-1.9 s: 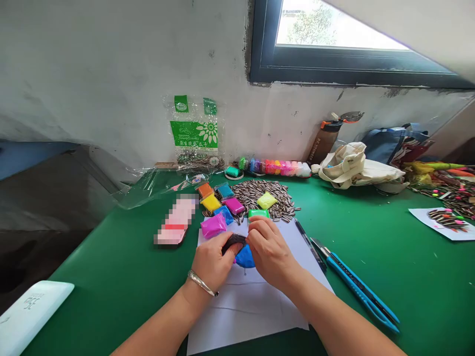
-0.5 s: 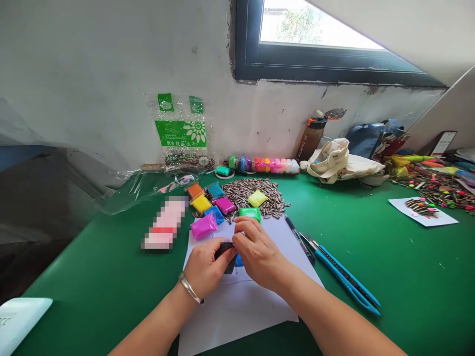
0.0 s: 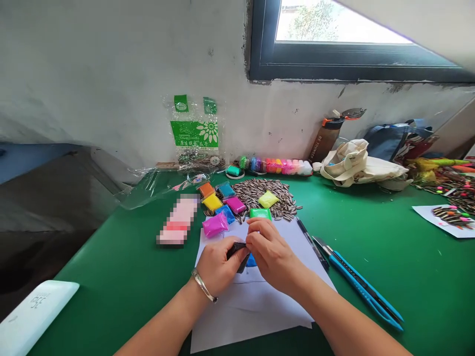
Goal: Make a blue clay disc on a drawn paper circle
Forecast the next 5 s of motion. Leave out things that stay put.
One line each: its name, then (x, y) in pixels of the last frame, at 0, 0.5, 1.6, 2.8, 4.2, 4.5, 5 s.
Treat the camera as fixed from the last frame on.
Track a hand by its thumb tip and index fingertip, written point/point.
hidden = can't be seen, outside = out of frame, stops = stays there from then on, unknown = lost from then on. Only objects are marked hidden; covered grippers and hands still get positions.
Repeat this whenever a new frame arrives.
black clay packet: (238, 254) (236, 251) (239, 250) (236, 249) (239, 240) (235, 243) (234, 245)
left hand: (247, 249)/(248, 252) (245, 249)/(250, 244) (247, 249)/(250, 249) (244, 252)/(244, 231) (243, 250)/(242, 225) (238, 245)/(241, 236) (240, 247)/(244, 239)
right hand: (254, 243)/(249, 253) (252, 241)/(244, 246) (254, 247)/(253, 253) (252, 244)/(251, 250) (250, 238)/(251, 242) (254, 238)/(248, 243) (246, 245)/(243, 248)

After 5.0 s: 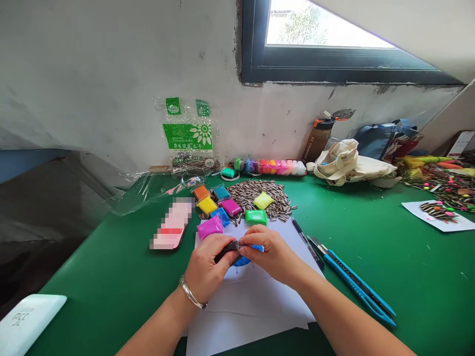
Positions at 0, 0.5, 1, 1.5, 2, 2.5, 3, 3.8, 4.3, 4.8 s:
black clay packet: (229, 249) (228, 250) (230, 249) (230, 250) (229, 249) (228, 249) (227, 248) (223, 245) stops
right hand: (241, 248)/(238, 252) (244, 247)/(241, 251) (244, 247)/(240, 252) (245, 248)/(241, 253) (241, 249)/(240, 245) (243, 248)/(243, 250) (243, 239)/(246, 247) (248, 233)/(246, 234) (250, 235)/(248, 235) (251, 232)/(252, 237)

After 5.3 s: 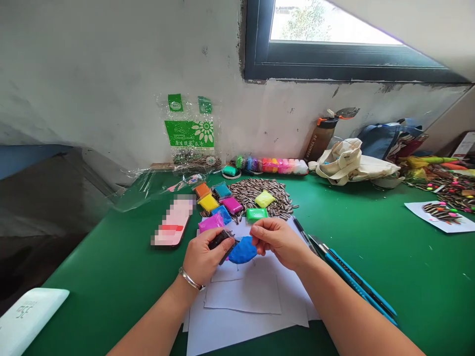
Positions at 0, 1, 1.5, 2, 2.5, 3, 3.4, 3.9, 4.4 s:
right hand: (253, 229)/(253, 236) (254, 252)/(255, 259) (255, 255)/(254, 261) (254, 260)/(247, 265) (260, 255)/(252, 258) (255, 255)/(251, 260) (259, 256)/(251, 262) (257, 256)/(250, 260) (257, 261)/(250, 267)

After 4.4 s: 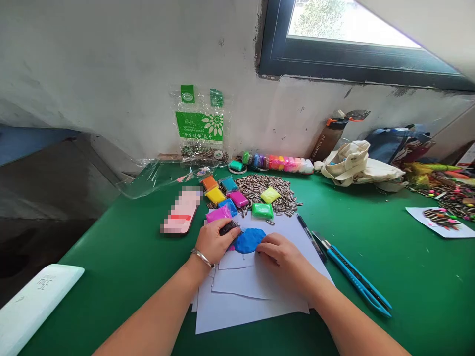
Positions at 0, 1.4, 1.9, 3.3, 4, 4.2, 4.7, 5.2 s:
right hand: (263, 251)/(256, 257) (267, 254)/(254, 254) (267, 254)/(256, 256) (269, 253)/(256, 255) (268, 254)/(254, 255) (268, 255)/(254, 256) (268, 254)/(256, 254) (272, 241)/(258, 239)

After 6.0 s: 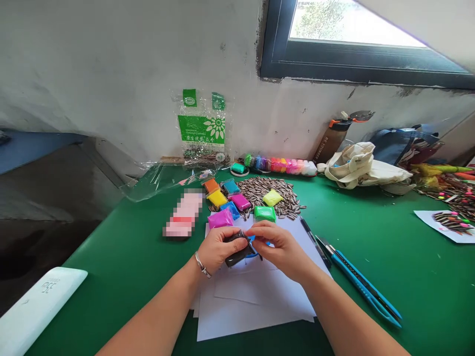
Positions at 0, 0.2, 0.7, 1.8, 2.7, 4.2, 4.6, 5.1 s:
black clay packet: (239, 250) (237, 250) (239, 252) (236, 244) (237, 245) (238, 247) (236, 245) (234, 242)
left hand: (249, 241)/(251, 240) (249, 241)/(252, 238) (252, 244)/(253, 242) (246, 234)/(244, 229) (247, 237)/(245, 230) (249, 238)/(248, 233) (247, 237)/(244, 230) (244, 232)/(241, 226)
right hand: (254, 241)/(244, 235) (252, 240)/(241, 234) (252, 248)/(245, 244) (253, 239)/(255, 240) (252, 236)/(254, 234) (253, 235)/(252, 246) (254, 235)/(251, 236) (258, 226)/(260, 236)

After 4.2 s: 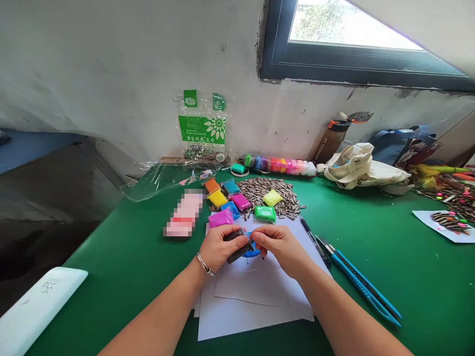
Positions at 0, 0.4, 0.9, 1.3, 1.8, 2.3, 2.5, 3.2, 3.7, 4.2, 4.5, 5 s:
black clay packet: (238, 246) (237, 244) (235, 242) (235, 242) (236, 243) (234, 241) (233, 239) stops
left hand: (250, 238)/(248, 233) (248, 236)/(245, 230) (244, 231)/(242, 226) (245, 233)/(242, 226) (245, 233)/(242, 227) (243, 231)/(240, 227) (242, 229)/(239, 227) (242, 229)/(238, 227) (242, 228)/(238, 226) stops
right hand: (253, 234)/(253, 246) (254, 234)/(251, 236) (258, 226)/(260, 235) (258, 227)/(254, 227) (254, 237)/(253, 245) (257, 227)/(256, 231) (255, 229)/(253, 233) (264, 220)/(262, 226) (269, 220)/(259, 221) (264, 224)/(268, 232) (263, 224)/(261, 228) (261, 226)/(262, 226)

